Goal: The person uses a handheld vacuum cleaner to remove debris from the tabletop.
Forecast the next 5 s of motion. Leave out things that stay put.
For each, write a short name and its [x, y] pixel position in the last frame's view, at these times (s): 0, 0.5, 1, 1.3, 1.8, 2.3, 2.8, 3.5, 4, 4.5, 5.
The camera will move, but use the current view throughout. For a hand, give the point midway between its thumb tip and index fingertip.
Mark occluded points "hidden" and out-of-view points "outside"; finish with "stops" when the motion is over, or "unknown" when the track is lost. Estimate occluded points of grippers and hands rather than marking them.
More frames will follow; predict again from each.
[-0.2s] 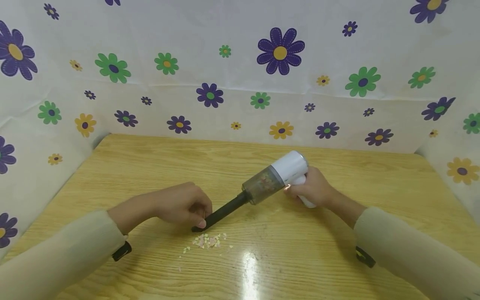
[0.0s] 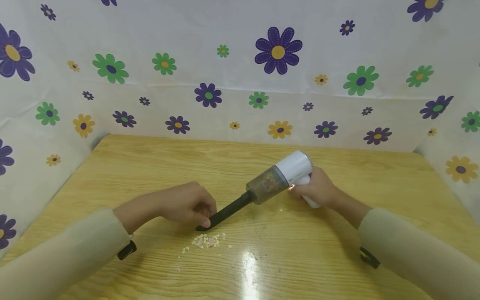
white handheld vacuum with black nozzle: [270, 183] [283, 188] [294, 194] [297, 199] [287, 199] [273, 193] [257, 194] [246, 207] [264, 187] [275, 163] [283, 161]
left hand: [205, 219] [216, 223] [224, 230] [227, 236] [216, 234] [205, 227] [191, 231] [178, 254] [196, 212] [212, 168] [223, 160]
right hand: [281, 185] [293, 188] [303, 193] [306, 197] [297, 198] [286, 194] [271, 192] [261, 199] [277, 195] [285, 182] [298, 179]

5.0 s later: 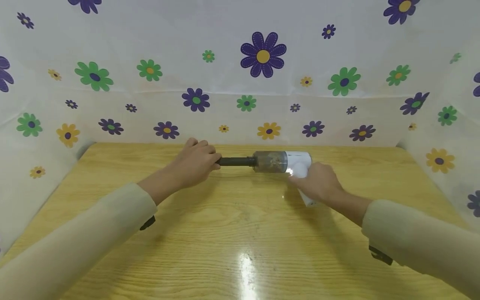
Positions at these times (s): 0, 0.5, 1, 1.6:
white handheld vacuum with black nozzle: [272, 162] [273, 156] [269, 156] [265, 152]
right hand: [288, 179] [288, 172] [286, 173] [280, 167]

